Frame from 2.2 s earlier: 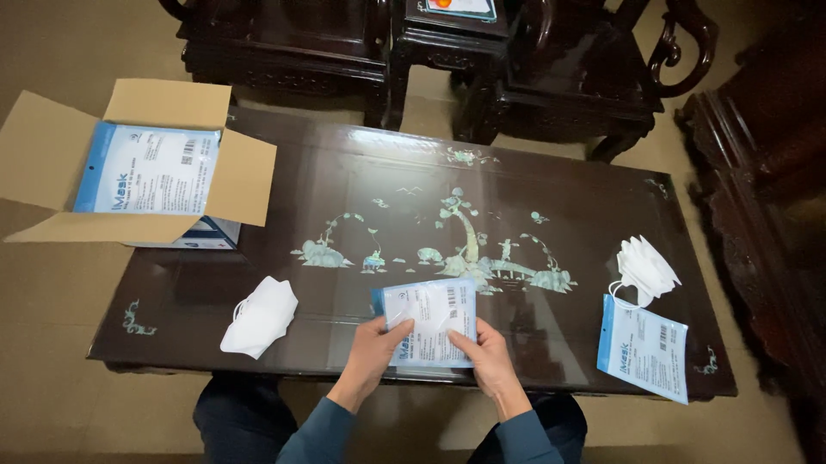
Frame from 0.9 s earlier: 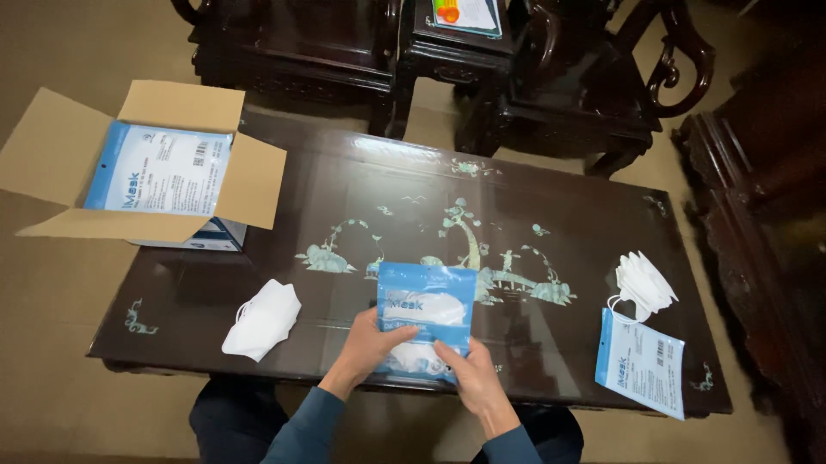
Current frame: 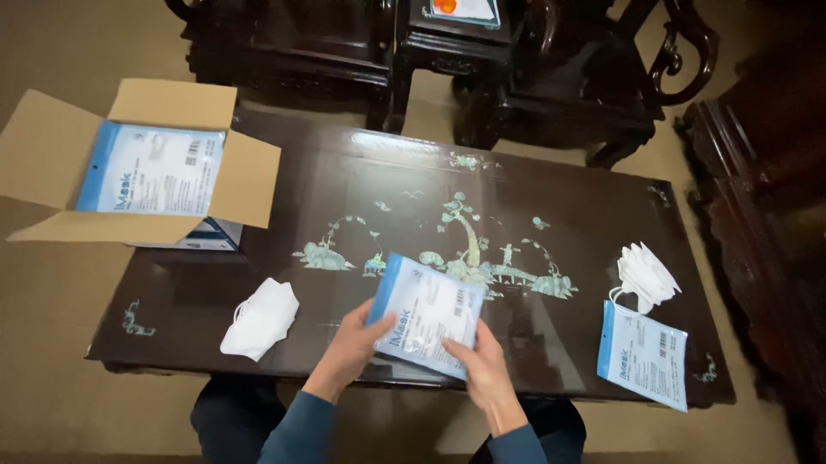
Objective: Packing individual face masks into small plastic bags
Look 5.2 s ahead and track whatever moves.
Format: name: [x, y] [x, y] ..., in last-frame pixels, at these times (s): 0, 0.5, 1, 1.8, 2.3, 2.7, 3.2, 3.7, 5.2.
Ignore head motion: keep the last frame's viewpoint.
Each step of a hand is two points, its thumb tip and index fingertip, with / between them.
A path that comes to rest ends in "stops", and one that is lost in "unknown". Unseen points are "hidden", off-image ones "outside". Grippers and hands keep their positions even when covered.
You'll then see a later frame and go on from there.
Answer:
blue and white plastic mask bag: [429, 316] [422, 305] [486, 292] [502, 297] stops
white folded face mask: [261, 318] [261, 318] [261, 318] [261, 318] [261, 318] [259, 314] [259, 313] [258, 317] [410, 323]
left hand: [387, 309]/[401, 297] [410, 330]/[407, 300] [383, 327]/[378, 303] [313, 301]/[283, 281] [296, 309]/[270, 288] [288, 309]/[276, 289] [285, 309]/[278, 293] [289, 308]/[284, 296] [402, 326]/[383, 300]
right hand: [444, 344]/[454, 314] [422, 332]/[422, 304] [478, 315]/[480, 292] [475, 314]/[485, 303] [475, 315]/[483, 301] [476, 315]/[485, 300] [476, 315]/[485, 300] [478, 318]/[486, 301] [430, 338]/[436, 306]

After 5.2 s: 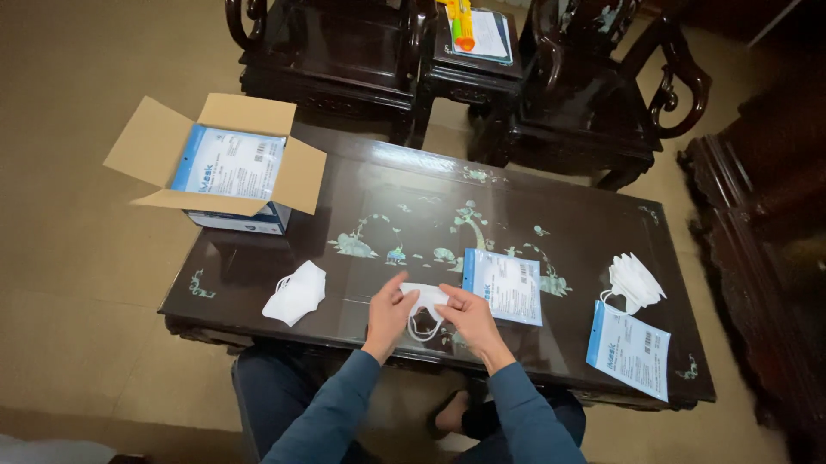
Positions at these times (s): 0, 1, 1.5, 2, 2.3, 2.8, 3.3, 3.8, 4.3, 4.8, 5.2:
blue and white plastic mask bag: [502, 286] [502, 286] [502, 286] [506, 282] [505, 280] [478, 288] [470, 294] [465, 293] [446, 307] stops
white folded face mask: [425, 303] [430, 303] [431, 321] [417, 315] [417, 313] [442, 314] [444, 306] [449, 315] hidden hidden hidden
left hand: [420, 297]/[405, 278] [427, 301]/[429, 294] [435, 308]/[442, 310] [414, 303]/[417, 306] [419, 304]/[418, 306] [446, 305]/[445, 310] [453, 296]/[452, 300] [446, 290]/[459, 292] [453, 301]/[452, 299] [455, 300]/[448, 309] [437, 310]/[424, 308]
right hand: [442, 310]/[448, 286] [446, 292]/[439, 297] [443, 308]/[437, 305] [468, 286]/[487, 284] [481, 294]/[484, 292] [468, 309]/[468, 310] [457, 315]/[458, 317] [454, 322]/[458, 326] [474, 313]/[493, 302] [471, 323]/[475, 316] [466, 324]/[466, 314]

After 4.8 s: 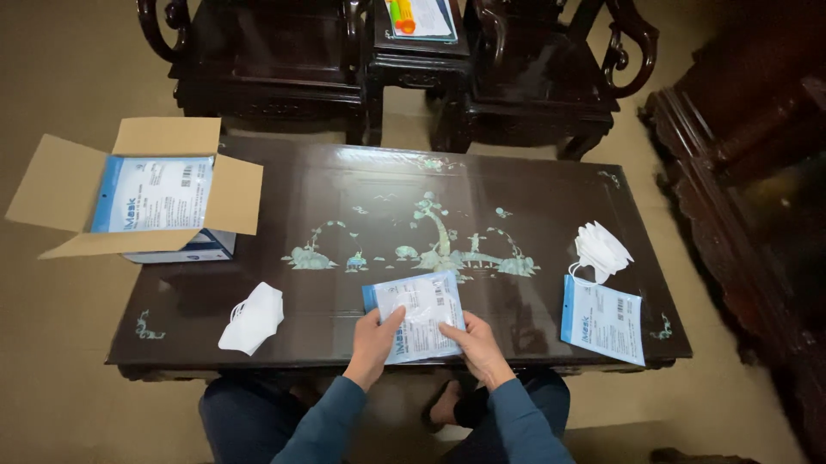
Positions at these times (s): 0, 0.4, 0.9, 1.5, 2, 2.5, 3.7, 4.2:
blue and white plastic mask bag: [416, 316] [411, 317] [399, 332] [407, 292] [409, 302] [455, 286] stops
white folded face mask: [253, 318] [253, 318] [253, 318] [253, 318] [253, 318] [253, 318] [387, 338] [390, 340]
left hand: [412, 307]/[409, 316] [398, 319]/[385, 318] [393, 328]/[388, 305] [370, 293]/[351, 277] [383, 313]/[378, 288] [314, 308]/[294, 295] [378, 322]/[381, 321] [379, 313]/[388, 315]
right hand: [436, 325]/[440, 317] [431, 328]/[431, 316] [428, 334]/[411, 328] [426, 314]/[420, 304] [413, 323]/[415, 297] [451, 312]/[459, 292] [408, 332]/[392, 302] [405, 323]/[403, 327]

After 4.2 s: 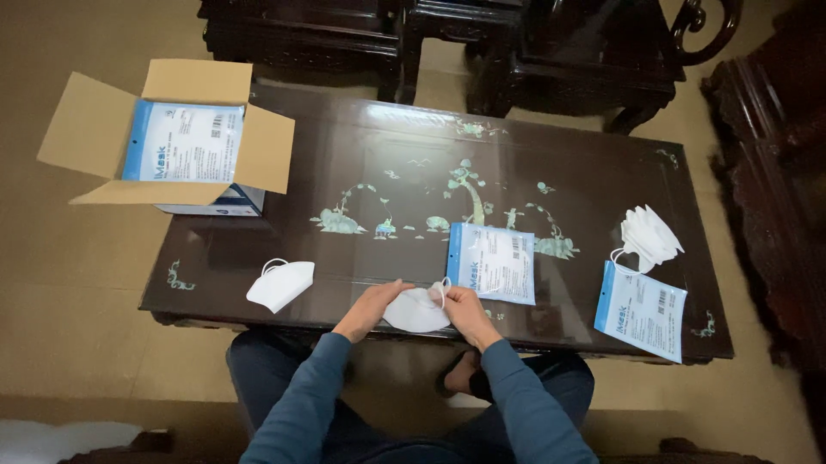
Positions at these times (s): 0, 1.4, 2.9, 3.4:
blue and white plastic mask bag: [492, 263] [492, 263] [479, 271] [468, 278]
white folded face mask: [416, 311] [414, 302] [437, 282] [435, 287]
left hand: [408, 285]/[417, 287] [415, 294]/[417, 292] [445, 275]/[440, 276] [454, 262]/[444, 275]
right hand: [432, 295]/[430, 299] [430, 301]/[428, 302] [466, 279]/[468, 277] [448, 297]/[452, 296]

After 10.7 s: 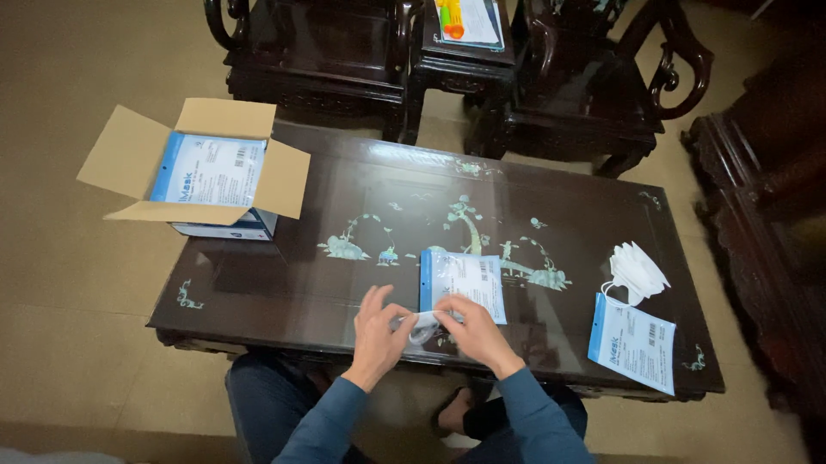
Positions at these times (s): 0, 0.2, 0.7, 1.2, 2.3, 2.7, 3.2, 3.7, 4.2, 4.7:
blue and white plastic mask bag: [462, 286] [462, 286] [462, 286] [462, 286] [461, 283] [460, 281] [453, 291] [438, 300] [440, 305] [440, 315]
white folded face mask: [425, 322] [424, 332] [423, 310] [410, 318] [421, 292] [432, 292] hidden hidden hidden hidden
left hand: [414, 317]/[410, 319] [423, 320]/[421, 315] [421, 323]/[422, 319] [406, 312]/[413, 313] [423, 289]/[420, 289] [438, 291]/[437, 292] [443, 279]/[456, 295] [430, 293]/[433, 288] [428, 298]/[389, 274] [438, 317]/[433, 309]
right hand: [436, 316]/[431, 314] [438, 309]/[435, 304] [432, 307]/[425, 324] [435, 297]/[433, 293] [453, 295]/[457, 298] [450, 297]/[454, 301] [440, 310]/[443, 315] [475, 308]/[496, 294] [456, 318]/[458, 307] [461, 312]/[436, 325]

